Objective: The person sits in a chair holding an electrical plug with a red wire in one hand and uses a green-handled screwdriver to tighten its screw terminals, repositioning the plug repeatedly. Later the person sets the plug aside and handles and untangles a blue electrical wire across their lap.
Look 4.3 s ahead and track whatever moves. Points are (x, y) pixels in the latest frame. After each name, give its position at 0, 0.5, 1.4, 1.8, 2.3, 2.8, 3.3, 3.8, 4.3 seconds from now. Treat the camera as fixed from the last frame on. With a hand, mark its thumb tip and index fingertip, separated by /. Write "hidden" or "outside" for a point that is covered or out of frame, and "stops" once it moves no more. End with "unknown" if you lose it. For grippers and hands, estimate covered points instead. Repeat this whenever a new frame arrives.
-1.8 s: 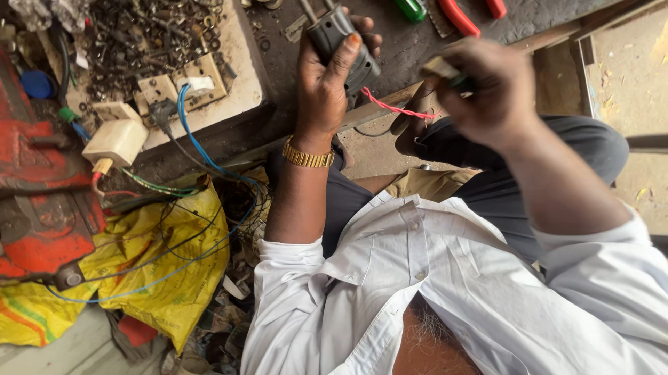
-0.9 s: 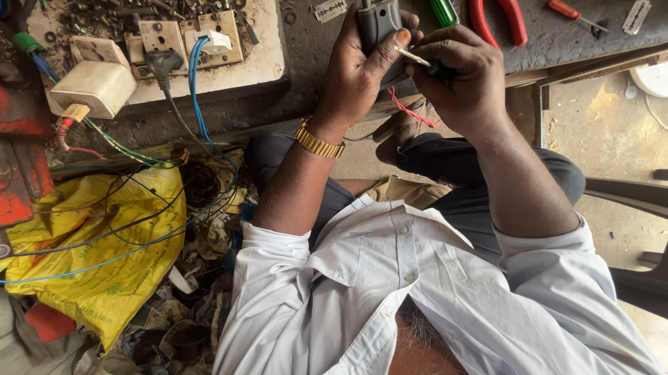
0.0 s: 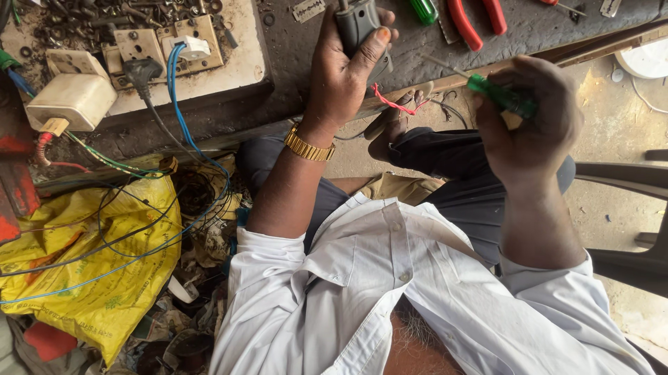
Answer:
green-handled screwdriver: (491, 91) (441, 98) (434, 97) (424, 100) (428, 96) (435, 93) (428, 99) (437, 93) (435, 96)
right hand: (483, 89)/(518, 59) (438, 105)/(460, 95) (430, 102)/(449, 90) (413, 105)/(432, 88) (422, 108)/(443, 78) (426, 110)/(457, 68) (422, 112)/(450, 81) (424, 108)/(464, 67) (423, 108)/(458, 73)

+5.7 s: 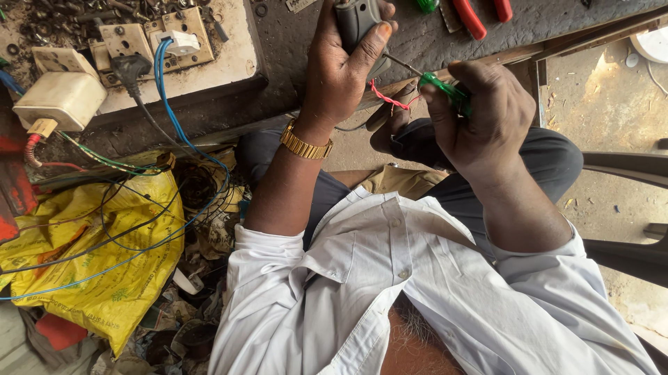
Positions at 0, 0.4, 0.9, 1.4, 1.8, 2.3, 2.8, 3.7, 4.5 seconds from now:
dark grey electrical plug with red wire: (361, 29) (361, 31) (362, 30) (361, 29) (361, 28) (359, 29) (359, 29) (373, 34) (374, 39)
green-handled screwdriver: (438, 86) (434, 91) (435, 90) (437, 91) (437, 91) (440, 88) (437, 91) (431, 85) (454, 84)
left hand: (382, 29)/(378, 3) (382, 31)/(378, 4) (384, 30)/(379, 5) (383, 30)/(379, 4) (383, 30)/(377, 5) (381, 31)/(376, 6) (381, 30)/(377, 8) (397, 39)/(389, 13) (398, 41)/(389, 18)
right hand: (423, 89)/(458, 65) (429, 93)/(466, 69) (432, 91)/(466, 69) (432, 94)/(467, 61) (424, 108)/(474, 57) (428, 97)/(479, 46) (419, 99)/(469, 57) (436, 95)/(435, 81) (437, 83)/(452, 73)

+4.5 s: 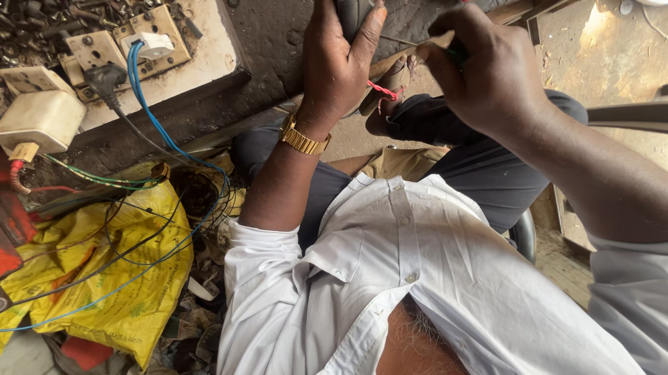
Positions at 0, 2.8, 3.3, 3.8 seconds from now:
dark grey electrical plug with red wire: (355, 16) hidden hidden (314, 70)
green-handled screwdriver: (444, 52) (578, 180) (534, 192) (525, 222)
right hand: (426, 54)/(441, 41) (568, 187)/(574, 170) (532, 194)/(540, 185) (517, 223)/(529, 214)

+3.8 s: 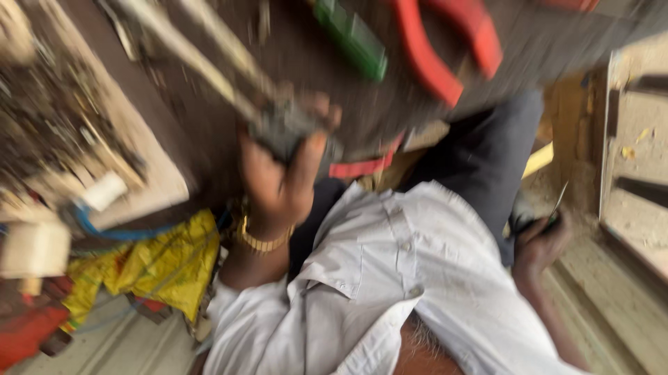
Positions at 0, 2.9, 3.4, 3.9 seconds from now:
dark grey electrical plug with red wire: (290, 130) hidden hidden (136, 25)
green-handled screwdriver: (553, 217) (569, 190) (553, 208) (538, 203)
right hand: (543, 216)/(560, 208) (562, 194)/(579, 184) (546, 208)/(565, 202) (530, 204)/(549, 199)

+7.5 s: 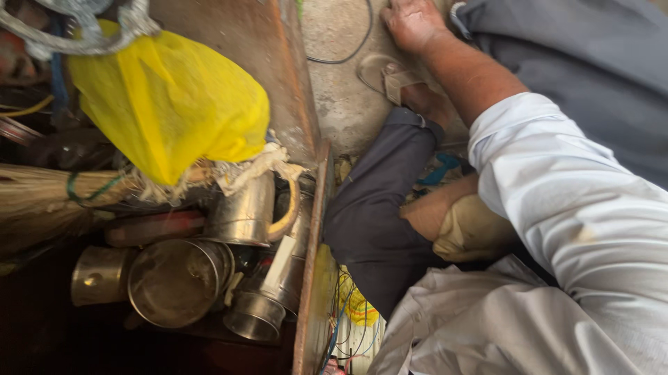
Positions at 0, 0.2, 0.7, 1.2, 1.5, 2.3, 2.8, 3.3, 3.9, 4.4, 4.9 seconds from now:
dark grey electrical plug with red wire: hidden hidden hidden hidden (262, 311) (216, 328) (226, 347) (234, 356) (231, 372) (233, 364) (226, 360)

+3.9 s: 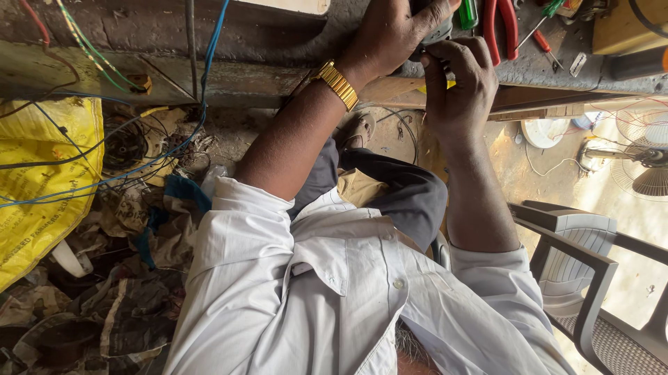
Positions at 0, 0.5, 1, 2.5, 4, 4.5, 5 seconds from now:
dark grey electrical plug with red wire: (434, 26) (432, 30) (435, 28) (431, 33) (422, 28) stops
green-handled screwdriver: (549, 10) (549, 10) (549, 10) (549, 10) (531, 41) (490, 106) (481, 95)
left hand: (451, 4)/(454, 1) (451, 5)/(455, 3) (456, 9)/(447, 7) (453, 12)/(439, 4) (438, 27)/(426, 1) (435, 23)/outside (435, 24)/outside
right hand: (424, 54)/(429, 49) (423, 64)/(436, 46) (427, 58)/(430, 54) (412, 69)/(424, 54) (546, 7)/outside (467, 104)/(518, 99) (461, 98)/(499, 91)

